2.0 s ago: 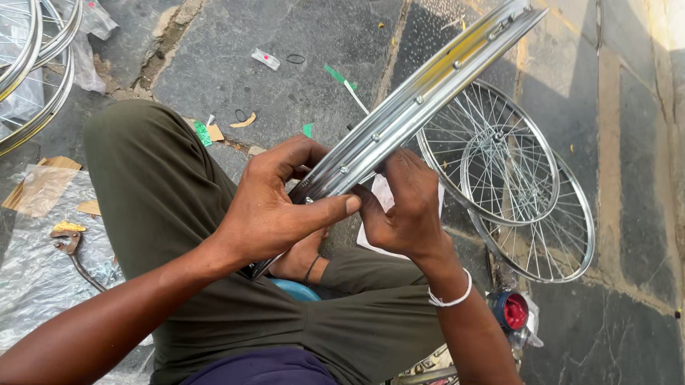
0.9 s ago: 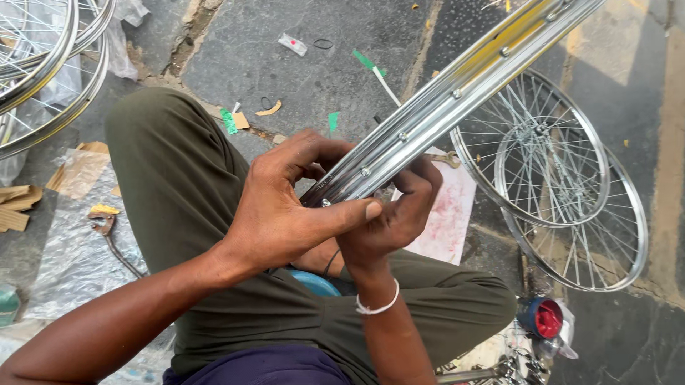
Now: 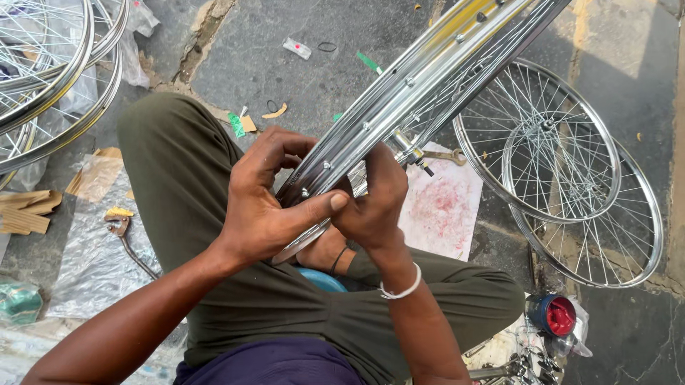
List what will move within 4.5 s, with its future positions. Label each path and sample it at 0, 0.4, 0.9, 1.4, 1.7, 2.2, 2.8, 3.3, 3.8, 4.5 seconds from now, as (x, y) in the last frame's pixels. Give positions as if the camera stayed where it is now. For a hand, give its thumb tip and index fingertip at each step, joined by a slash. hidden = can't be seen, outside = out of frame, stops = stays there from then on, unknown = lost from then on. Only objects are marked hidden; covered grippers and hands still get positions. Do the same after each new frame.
chrome spoked bicycle wheel: (401, 123) (398, 124) (390, 122) (392, 121) (391, 108) (389, 124) (376, 119) (397, 126) (354, 140) (366, 143)
left hand: (335, 200)/(315, 152) (351, 209)/(348, 148) (354, 197)/(335, 136) (343, 207)/(327, 166) (340, 192)/(324, 135) (340, 212)/(321, 169) (341, 171)/(326, 101) (328, 201)/(312, 150) (341, 201)/(327, 150) (363, 210)/(345, 143)
right hand: (329, 179)/(348, 147) (339, 185)/(361, 160) (316, 186)/(356, 165) (349, 183)/(348, 152) (320, 183)/(353, 162) (354, 185)/(335, 149) (371, 170)/(376, 146) (344, 173)/(345, 147) (341, 175)/(357, 135) (383, 177)/(371, 138)

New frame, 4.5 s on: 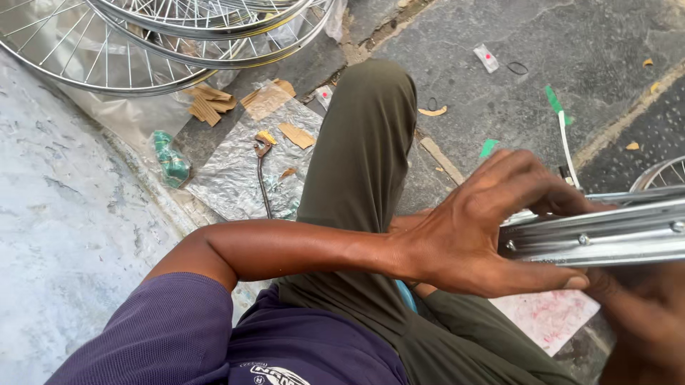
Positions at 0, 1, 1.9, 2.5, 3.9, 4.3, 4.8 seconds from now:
chrome spoked bicycle wheel: (599, 230) (650, 244) (607, 239) (644, 216) (641, 234) (645, 235) (629, 240)
left hand: (559, 293)/(565, 217) (545, 297)/(546, 224) (562, 289)/(562, 223) (516, 272)/(536, 213) (539, 286)/(562, 225) (550, 285)/(556, 210) (533, 290)/(546, 211)
right hand: (574, 265)/(567, 217) (574, 298)/(588, 271) (566, 266)/(594, 238) (546, 247)/(571, 235) (514, 250)/(553, 237) (532, 236)/(579, 244) (532, 259)/(564, 237)

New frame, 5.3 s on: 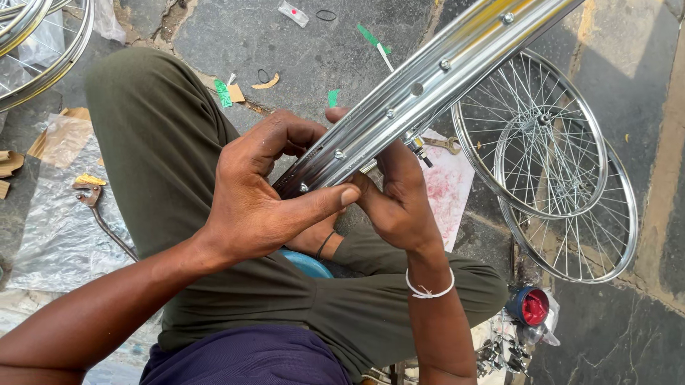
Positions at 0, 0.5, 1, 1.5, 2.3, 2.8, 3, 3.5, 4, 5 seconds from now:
chrome spoked bicycle wheel: (398, 115) (402, 122) (411, 119) (414, 124) (423, 120) (415, 120) (412, 121) (441, 114) (435, 155) (414, 138)
small round metal spoke key: hidden hidden hidden hidden (405, 169) (411, 164) (413, 162) (418, 157) hidden hidden
left hand: (345, 193)/(329, 141) (351, 198)/(352, 134) (355, 194)/(341, 131) (359, 202)/(349, 149) (399, 184)/(398, 105) (358, 203)/(347, 142) (362, 198)/(343, 133) (385, 187)/(377, 128) (492, 105)/(465, 114) (422, 96)/(403, 114)
right hand: (344, 180)/(348, 134) (330, 185)/(355, 159) (366, 187)/(376, 134) (357, 181)/(363, 134) (397, 181)/(414, 155) (350, 168)/(365, 133) (340, 159)/(370, 152) (411, 170)/(422, 158) (482, 158)/(481, 143) (468, 143)/(459, 130)

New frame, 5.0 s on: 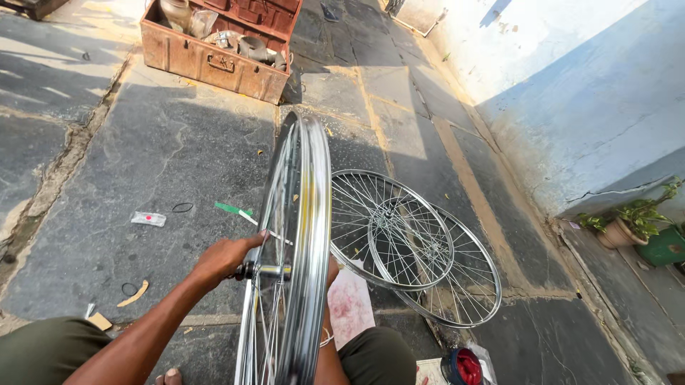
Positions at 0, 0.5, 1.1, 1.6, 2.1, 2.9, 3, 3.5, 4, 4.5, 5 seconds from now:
chrome spoked bicycle wheel: (276, 272) (267, 266) (260, 264) stops
left hand: (263, 239)/(254, 260) (236, 248)/(232, 265) (228, 252)/(229, 265) (227, 256)/(227, 268) (225, 255)/(222, 270) (229, 245)/(234, 262) (229, 244)/(233, 263) (227, 244)/(231, 261) (228, 243)/(234, 262) (226, 246)/(230, 261) (230, 239)/(237, 259)
right hand: (325, 250)/(313, 244) (315, 238)/(303, 234) (311, 254)/(299, 250) (310, 252)/(299, 248) (308, 246)/(298, 244) (310, 246)/(299, 245) (311, 243)/(300, 242) (307, 244)/(296, 243) (311, 240)/(302, 240) (314, 236)/(304, 238) (318, 234)/(308, 236)

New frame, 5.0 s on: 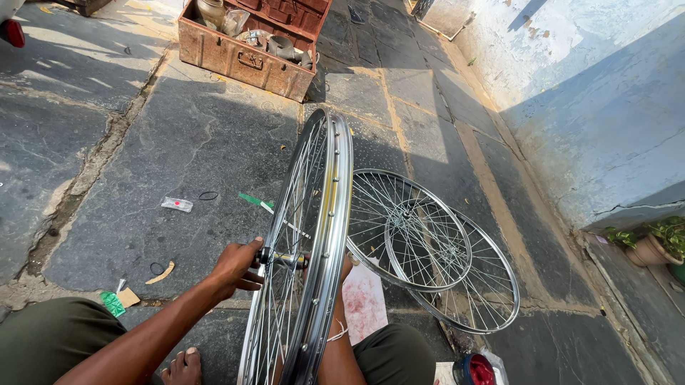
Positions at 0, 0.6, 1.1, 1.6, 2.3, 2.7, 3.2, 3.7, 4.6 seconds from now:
chrome spoked bicycle wheel: (287, 260) (328, 206) (352, 181) (339, 231) (321, 227) stops
small round metal spoke key: hidden (403, 244) outside outside outside outside outside outside (320, 321)
white sheet with red stains: (362, 303) (362, 303) (362, 303) (362, 303) (362, 303) (341, 295) (325, 323) (318, 317) (315, 315)
open-ended steel wrench: hidden (327, 268) (327, 268) (327, 268) (327, 268) (314, 265) (294, 288) (330, 348) outside
left hand: (259, 234)/(264, 255) (312, 304)/(300, 274) (332, 214)/(327, 209) (327, 237)/(341, 232) (289, 279)/(286, 274) (300, 290)/(298, 272) (274, 332)/(267, 321) (317, 380)/(303, 384) (284, 336)/(277, 310)
right hand: (342, 234)/(333, 236) (418, 249)/(403, 247) outside outside outside outside outside (321, 353)/(317, 356) (315, 323)/(320, 320)

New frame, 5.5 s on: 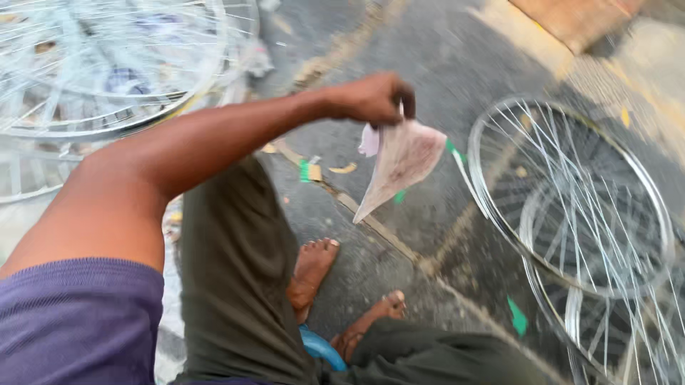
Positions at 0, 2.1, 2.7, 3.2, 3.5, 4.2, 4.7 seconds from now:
chrome spoked bicycle wheel: (96, 37) (182, 163) (244, 128) (336, 195) (343, 187) (307, 167) (148, 182)
small round metal spoke key: hidden (436, 196) (421, 223) (295, 204) (248, 206) (192, 217) hidden
left hand: (399, 122)/(412, 122) (309, 88)/outside (269, 235)/(190, 173) (233, 259)/(234, 154) (199, 246)/(164, 176) (190, 251)/(118, 177) (175, 243)/(125, 173)
right hand: (436, 294)/(437, 292) (439, 202)/(431, 202) (424, 217)/(418, 214) (274, 227)/(296, 201) (225, 228)/(253, 192) (181, 252)/(180, 207) (195, 224)/(208, 151)

